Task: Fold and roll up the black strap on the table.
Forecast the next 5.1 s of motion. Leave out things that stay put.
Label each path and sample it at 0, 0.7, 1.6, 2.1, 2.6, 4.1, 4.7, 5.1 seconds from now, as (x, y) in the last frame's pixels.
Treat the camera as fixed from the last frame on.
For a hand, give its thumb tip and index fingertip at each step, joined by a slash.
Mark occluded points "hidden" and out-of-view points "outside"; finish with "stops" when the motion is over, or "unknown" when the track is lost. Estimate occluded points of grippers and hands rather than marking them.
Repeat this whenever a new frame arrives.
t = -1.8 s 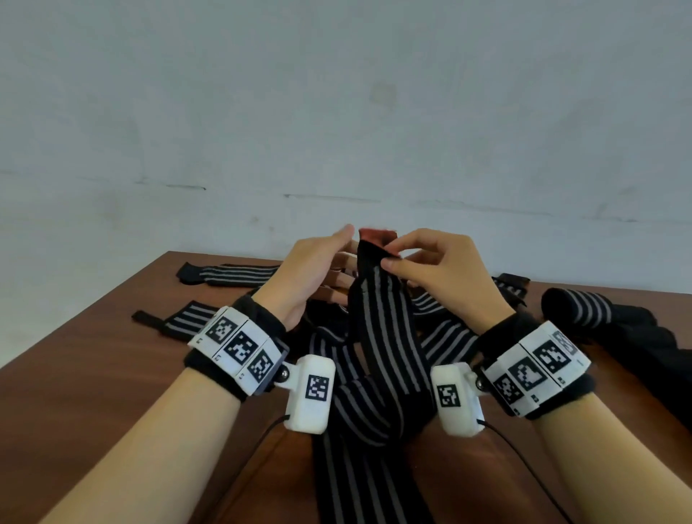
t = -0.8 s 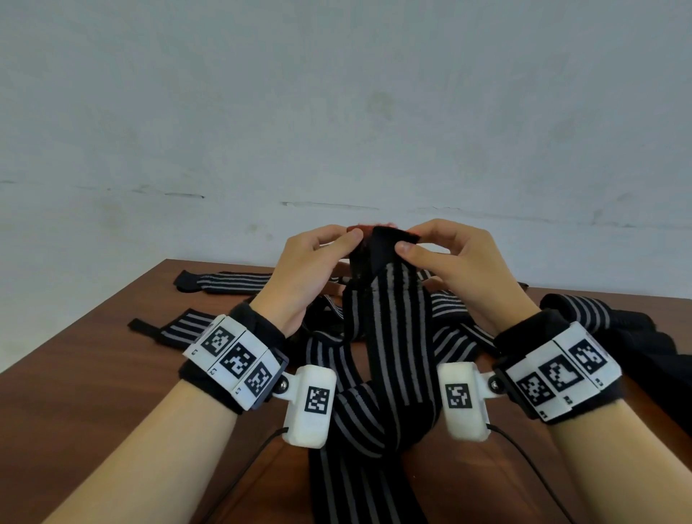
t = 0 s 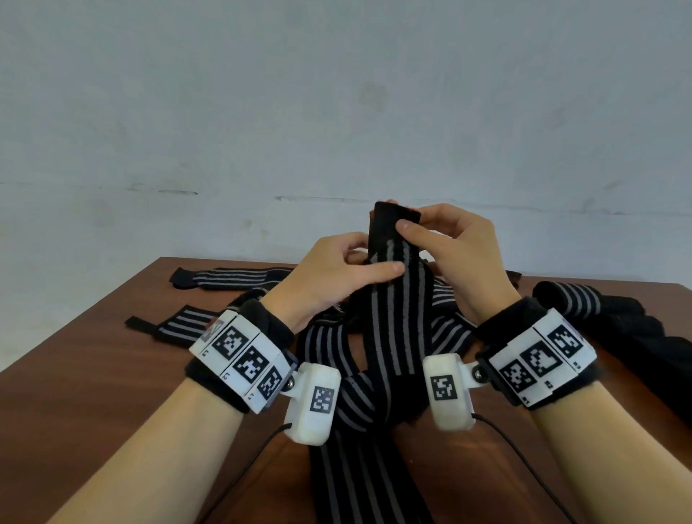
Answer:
black strap with grey stripes (doubled): (395, 351) (383, 345) (340, 318) (385, 318) (385, 355) (399, 349) (394, 344) (384, 344)
left hand: (398, 261)/(397, 247) (395, 244)/(401, 260) (281, 213)/(280, 200) (372, 314)/(397, 294) (364, 230)/(371, 235) (373, 217)/(392, 230) (396, 257)/(389, 236) (381, 227)/(373, 221)
right hand: (400, 226)/(405, 223) (411, 215)/(396, 211) (367, 326)/(340, 299) (428, 198)/(395, 210) (370, 252)/(389, 238) (406, 221)/(402, 217) (417, 220)/(407, 218) (392, 233)/(378, 237)

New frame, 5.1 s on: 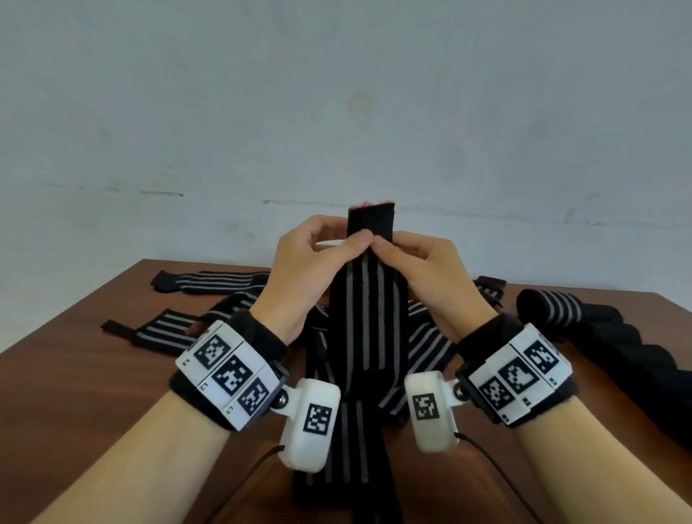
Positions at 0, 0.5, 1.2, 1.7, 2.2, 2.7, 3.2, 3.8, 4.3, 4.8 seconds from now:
black strap with grey stripes (doubled): (368, 351) (381, 350) (375, 355) (363, 351) (361, 352) (361, 340) (359, 342) (364, 342) (359, 330) (359, 335)
left hand: (366, 233)/(359, 226) (378, 270)/(383, 273) (367, 229)/(389, 253) (357, 249)/(362, 240) (367, 262)/(369, 248) (363, 253)/(363, 221) (367, 252)/(363, 219) (379, 239)/(393, 256) (363, 247)/(358, 240) (364, 239)/(365, 246)
right hand: (378, 239)/(364, 242) (384, 247)/(372, 236) (385, 266)/(369, 235) (369, 259)/(371, 241) (373, 273)/(379, 234) (402, 241)/(381, 233) (398, 246)/(379, 248) (384, 270)/(383, 249) (385, 236)/(368, 239) (375, 265)/(376, 239)

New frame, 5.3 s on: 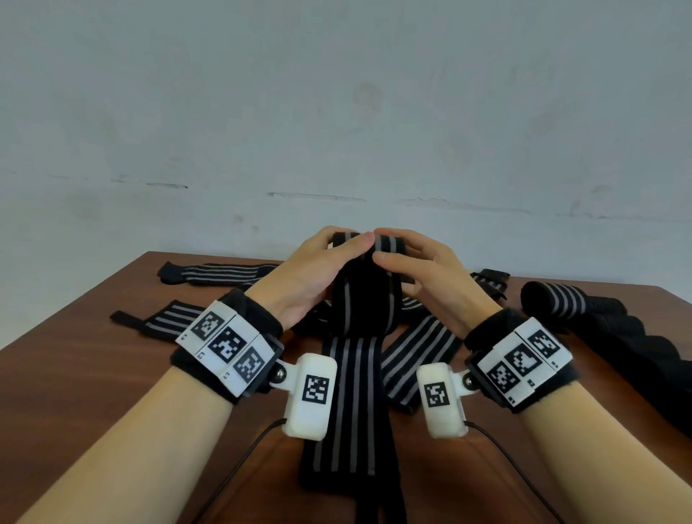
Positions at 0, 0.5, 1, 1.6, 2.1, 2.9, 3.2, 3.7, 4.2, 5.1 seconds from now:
black strap with grey stripes (doubled): (362, 324) (369, 328) (367, 330) (359, 317) (355, 302) (343, 280) (363, 281) (362, 295) (368, 297) (378, 286)
left hand: (373, 233)/(371, 240) (373, 252)/(372, 247) (361, 213)/(375, 251) (363, 234)/(367, 225) (349, 207)/(340, 212) (345, 212)/(317, 200) (373, 234)/(363, 216) (349, 199)/(368, 239) (368, 226)/(373, 241) (375, 233)/(385, 251)
right hand: (375, 255)/(373, 234) (382, 254)/(380, 240) (372, 270)/(376, 237) (378, 242)/(365, 258) (359, 260)/(359, 250) (363, 248)/(361, 245) (384, 241)/(391, 208) (377, 270)/(381, 230) (384, 258)/(384, 218) (386, 256)/(391, 221)

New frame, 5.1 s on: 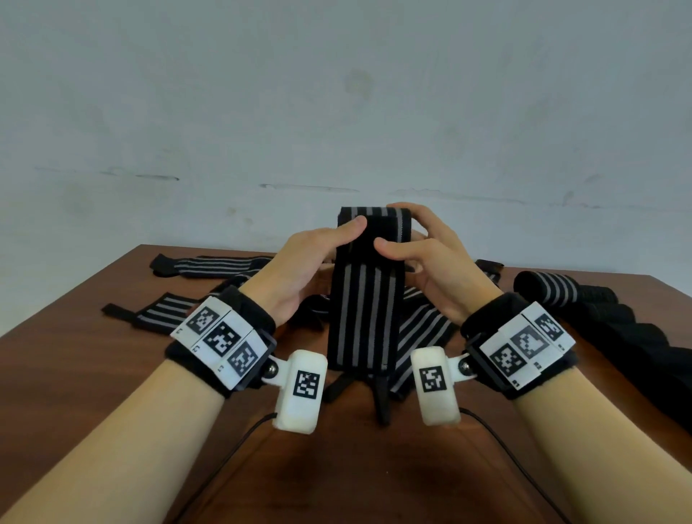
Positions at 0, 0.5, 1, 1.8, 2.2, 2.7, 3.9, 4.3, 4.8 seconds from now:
black strap with grey stripes (doubled): (370, 276) (374, 276) (365, 274) (365, 260) (359, 255) (376, 252) (562, 313) (573, 317) (568, 321)
left hand: (366, 221)/(376, 240) (364, 239)/(370, 240) (357, 222)/(368, 242) (365, 238)/(360, 223) (361, 243)/(353, 236) (370, 245)/(367, 238) (563, 310)/(531, 304) (580, 305)/(528, 302) (539, 277)/(531, 278)
right hand: (377, 245)/(383, 210) (380, 240)/(382, 217) (370, 272)/(369, 223) (382, 228)/(369, 236) (369, 258)/(372, 233) (383, 258)/(379, 240) (589, 320)/(589, 304) (595, 311)/(599, 312) (543, 256)/(534, 278)

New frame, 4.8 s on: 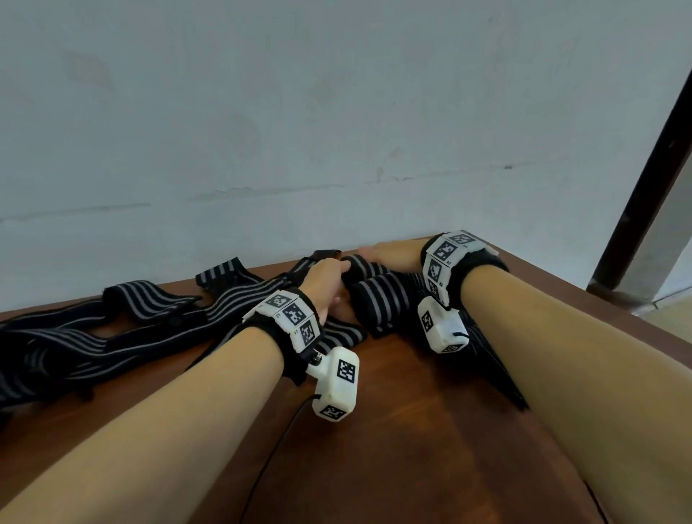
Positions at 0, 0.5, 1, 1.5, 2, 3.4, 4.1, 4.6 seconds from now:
black strap with grey stripes (doubled): (381, 299) (383, 303) (381, 305) hidden hidden hidden (362, 303) (362, 303)
black strap with grey stripes (doubled): (146, 340) (146, 340) (146, 340) (146, 340) (146, 340) (111, 261) (131, 362) (131, 382)
left hand: (345, 264)/(345, 264) (344, 241)/(349, 261) (339, 236)/(340, 260) (175, 234)/(213, 279) outside/(29, 256) outside/(41, 288) (109, 276)/(134, 275) (64, 257)/(136, 294)
right hand: (344, 242)/(356, 260) (351, 273)/(364, 261) (350, 284)/(363, 264) (268, 352)/(292, 295) (145, 281)/(144, 274) (120, 170)/(96, 161) (140, 230)/(162, 283) (149, 313)/(135, 275)

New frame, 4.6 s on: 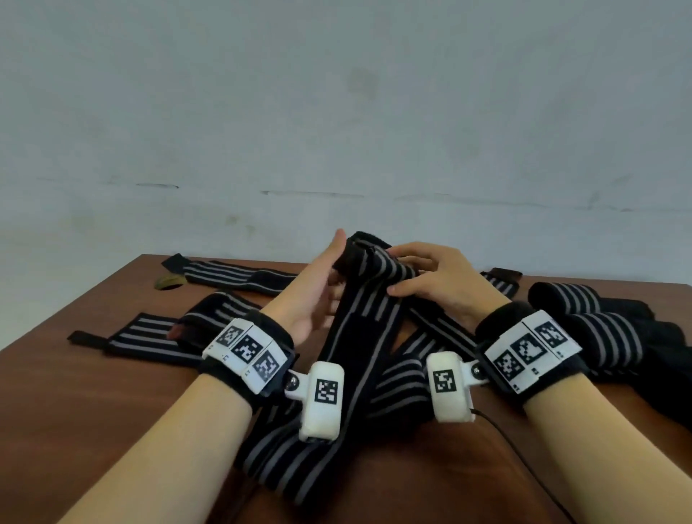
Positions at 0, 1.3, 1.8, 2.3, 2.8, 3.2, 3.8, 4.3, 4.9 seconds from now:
black strap with grey stripes (doubled): (357, 346) (358, 350) (361, 362) (358, 378) (364, 381) (368, 383) (366, 377) (366, 373) (363, 347)
left hand: (356, 233)/(374, 273) (349, 266)/(351, 260) (340, 272)/(355, 241) (344, 283)/(343, 251) (345, 270)/(359, 249) (332, 256)/(335, 224) (350, 236)/(351, 232) (348, 233)/(368, 230) (350, 215)/(332, 196)
right hand: (391, 293)/(384, 258) (384, 291)/(376, 248) (376, 266)/(382, 248) (376, 309)/(379, 284) (378, 302)/(376, 274) (378, 303)/(375, 289) (379, 259)/(376, 254) (396, 241)/(387, 227) (358, 279)/(352, 261)

